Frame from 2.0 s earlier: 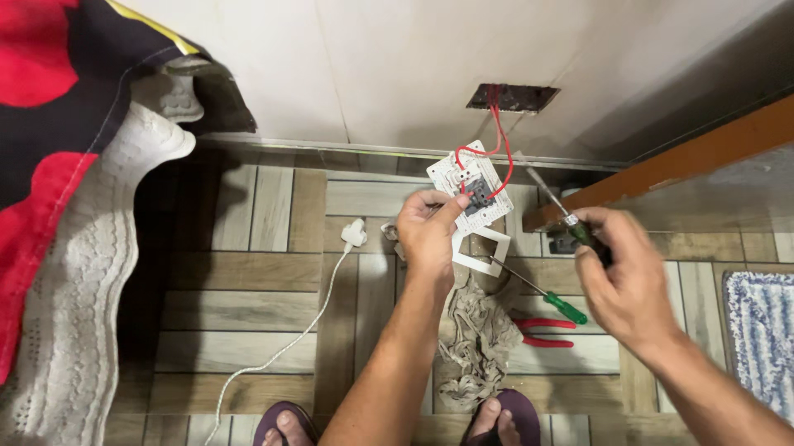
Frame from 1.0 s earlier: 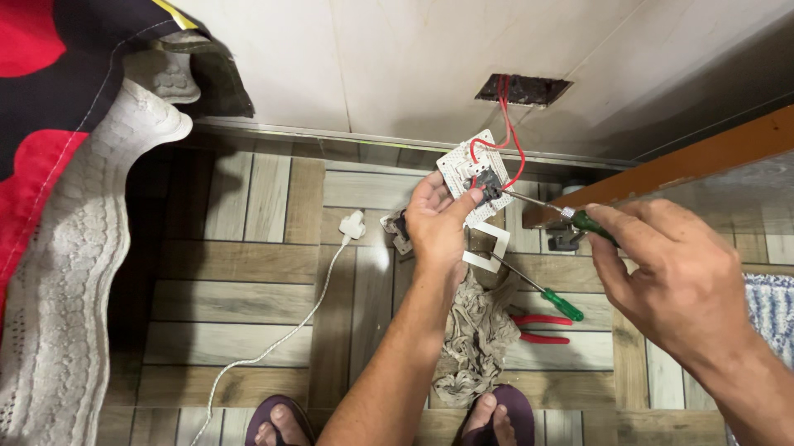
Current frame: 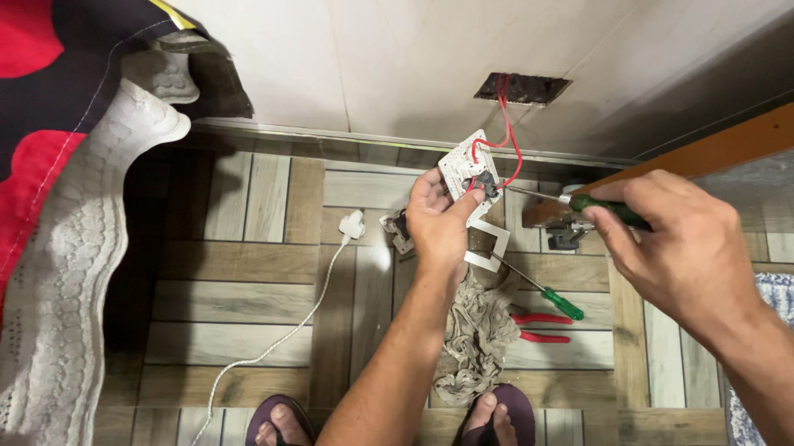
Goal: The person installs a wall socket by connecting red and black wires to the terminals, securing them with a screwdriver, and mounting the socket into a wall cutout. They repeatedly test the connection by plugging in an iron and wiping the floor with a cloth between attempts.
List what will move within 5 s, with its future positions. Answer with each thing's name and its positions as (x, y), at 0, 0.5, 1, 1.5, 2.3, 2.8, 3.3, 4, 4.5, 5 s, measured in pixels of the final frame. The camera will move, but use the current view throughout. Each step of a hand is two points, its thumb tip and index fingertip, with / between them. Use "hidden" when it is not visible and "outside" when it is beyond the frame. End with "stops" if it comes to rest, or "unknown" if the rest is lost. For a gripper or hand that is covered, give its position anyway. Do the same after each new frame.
screwdriver with dark green handle: (576, 202) (576, 195) (569, 206) (572, 206) (574, 209) (575, 210) (577, 208) (571, 213) stops
right hand: (589, 215)/(605, 201) (599, 205)/(614, 189) (601, 227)/(626, 210) (597, 226)/(617, 210) (592, 220)/(605, 206) (592, 225)/(606, 210) (587, 222)/(602, 206) (587, 224)/(592, 222) (584, 214)/(596, 214) (573, 231)/(585, 216)

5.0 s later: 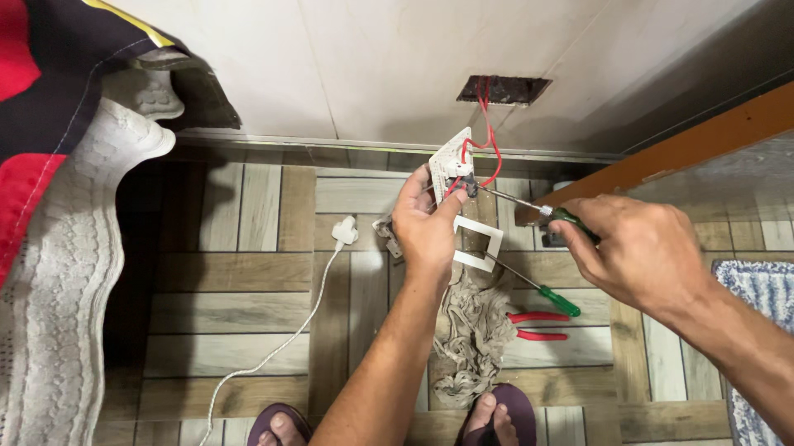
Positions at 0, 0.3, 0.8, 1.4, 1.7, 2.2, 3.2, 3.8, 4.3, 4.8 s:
left hand: (462, 192)/(439, 161) (459, 192)/(439, 163) (462, 192)/(441, 162) (463, 194)/(442, 164) (460, 191)/(441, 161) (455, 197)/(441, 161) stops
right hand: (560, 228)/(571, 213) (560, 222)/(567, 210) (562, 221)/(576, 217) (563, 227)/(572, 195) (553, 225)/(569, 215) (555, 222)/(572, 211) (552, 212)/(566, 205) (555, 210)/(569, 207) (557, 208)/(572, 207) (560, 211)/(576, 200)

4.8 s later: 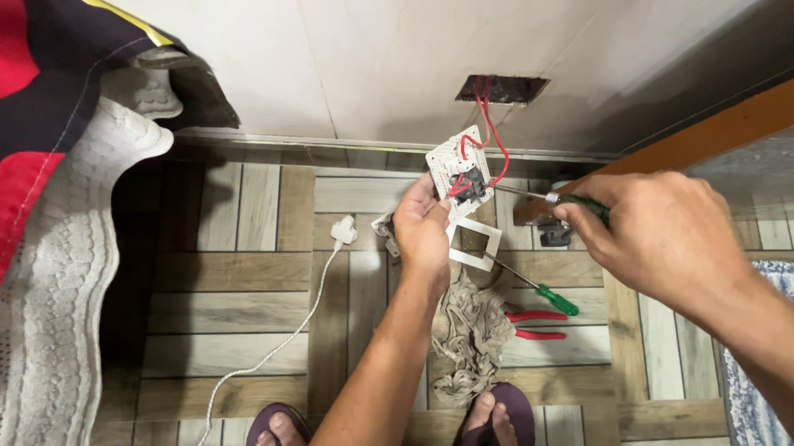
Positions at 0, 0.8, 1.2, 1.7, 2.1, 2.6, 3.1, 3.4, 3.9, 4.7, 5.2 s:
white wall socket with red wires: (459, 175) (473, 181) (479, 187) (498, 186) (497, 186) (480, 187) (472, 186) (467, 186) (472, 190) (482, 189) (492, 187)
screwdriver with dark green handle: (561, 199) (580, 226) (516, 259) (542, 248) (536, 250) (517, 261) (551, 207) (545, 204) (550, 211) (514, 328) (525, 324)
left hand: (452, 196)/(448, 164) (456, 196)/(443, 161) (460, 205)/(439, 149) (471, 203)/(460, 158) (469, 192)/(452, 162) (451, 195)/(455, 183) (442, 194)/(449, 179) (439, 193)/(445, 178) (443, 195)/(433, 167) (445, 191)/(447, 162) (458, 188)/(456, 168)
right hand: (561, 208)/(578, 197) (558, 225)/(568, 215) (511, 248)/(500, 222) (525, 222)/(523, 209) (517, 226)/(518, 213) (507, 243)/(506, 222) (516, 203)/(512, 200) (509, 203)/(498, 200) (521, 216)/(514, 214) (502, 296)/(511, 274) (529, 213)/(529, 198)

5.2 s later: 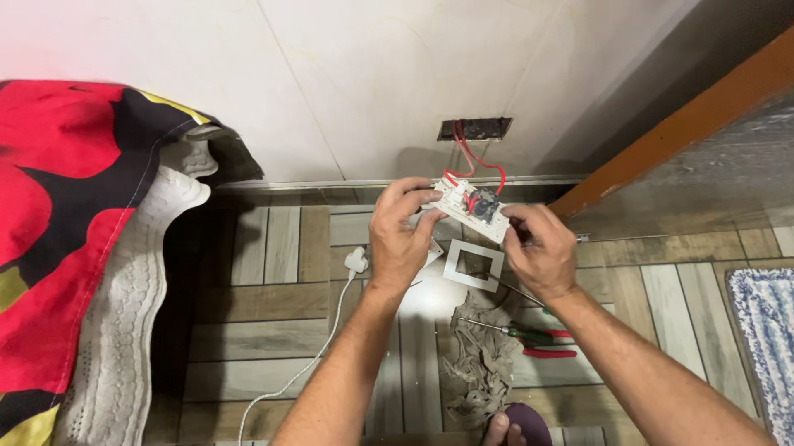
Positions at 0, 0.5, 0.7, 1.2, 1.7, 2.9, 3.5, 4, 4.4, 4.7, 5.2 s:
white wall socket with red wires: (471, 208) (476, 212) (481, 209) (481, 203) (482, 202) (486, 182) (483, 178) (482, 176) (479, 173) (482, 167) (482, 162)
left hand: (440, 211)/(436, 194) (444, 218)/(444, 203) (451, 216)/(446, 201) (446, 216)/(451, 188) (449, 191)/(443, 184) (453, 179)/(446, 172) (452, 190)/(454, 190) (450, 186)/(454, 186) (438, 180)/(442, 156) (434, 173)/(443, 147) (442, 177)/(447, 134)
right hand: (511, 229)/(508, 215) (505, 179)/(501, 180) (505, 172)/(500, 171) (499, 166)/(497, 165) (494, 174)/(491, 174) (497, 150)/(497, 149) (538, 149)/(531, 134) (518, 185)/(516, 166) (520, 183)/(512, 160) stops

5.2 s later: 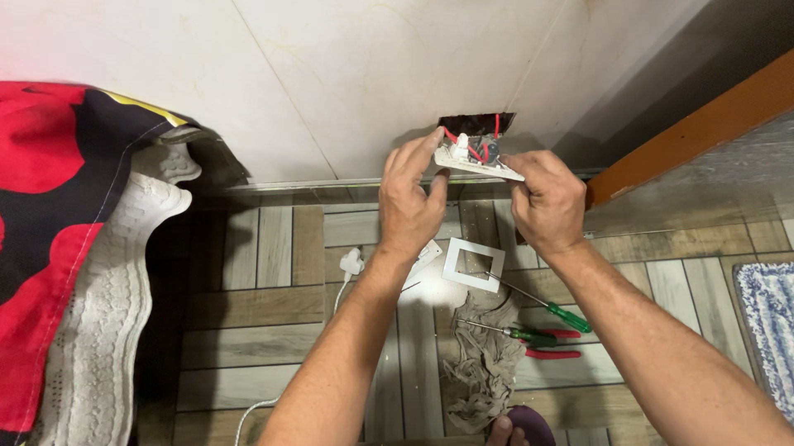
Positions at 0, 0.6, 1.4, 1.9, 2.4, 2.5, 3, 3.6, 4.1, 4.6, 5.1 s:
white wall socket with red wires: (478, 159) (476, 156) (460, 158) (490, 152) (479, 151) (477, 149) (475, 152) (475, 140) (474, 136) (481, 133) (486, 136)
left hand: (435, 175)/(440, 130) (433, 165)/(435, 132) (418, 174)/(422, 140) (438, 164)/(446, 128) (438, 157)/(435, 130) (435, 158)/(435, 130) (438, 155)/(432, 133) (443, 145)/(430, 133) (445, 147)/(429, 137) (443, 155)/(431, 148) (440, 150)/(432, 137)
right hand: (523, 178)/(505, 156) (513, 167)/(508, 153) (500, 174)/(481, 118) (512, 168)/(513, 132) (515, 148)/(513, 157) (514, 151)/(517, 147) (504, 146)/(513, 146) (506, 123)/(527, 122) (507, 135)/(512, 143) (511, 132)/(515, 138) (513, 140)/(519, 139)

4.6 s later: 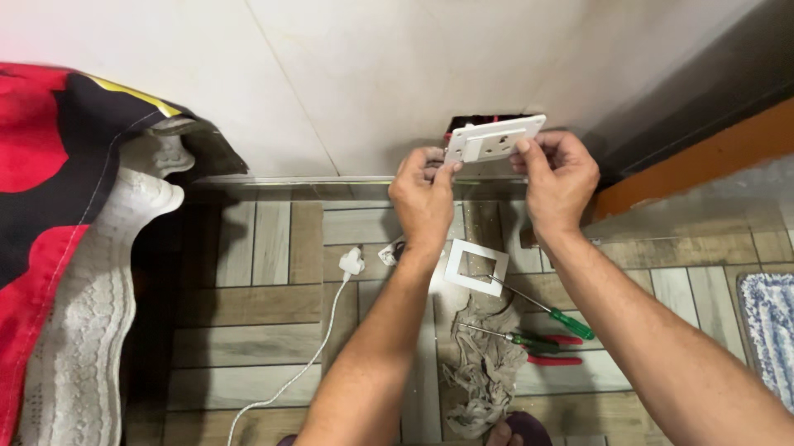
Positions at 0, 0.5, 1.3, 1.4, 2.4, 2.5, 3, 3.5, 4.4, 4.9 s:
left hand: (451, 161)/(439, 153) (448, 155)/(440, 141) (460, 158)/(443, 127) (451, 150)/(437, 129) (441, 149)/(435, 149) (440, 150)/(434, 149) (446, 141)/(435, 132) (435, 136)/(425, 145) (432, 144)/(426, 139) (442, 144)/(429, 150)
right hand: (525, 138)/(528, 145) (526, 147)/(532, 147) (516, 141)/(523, 140) (517, 143)/(524, 143) (517, 142)/(521, 151) (515, 142)/(520, 151) (515, 140)/(522, 146) (502, 139)/(522, 152) (495, 140)/(516, 152) (516, 144)/(523, 155)

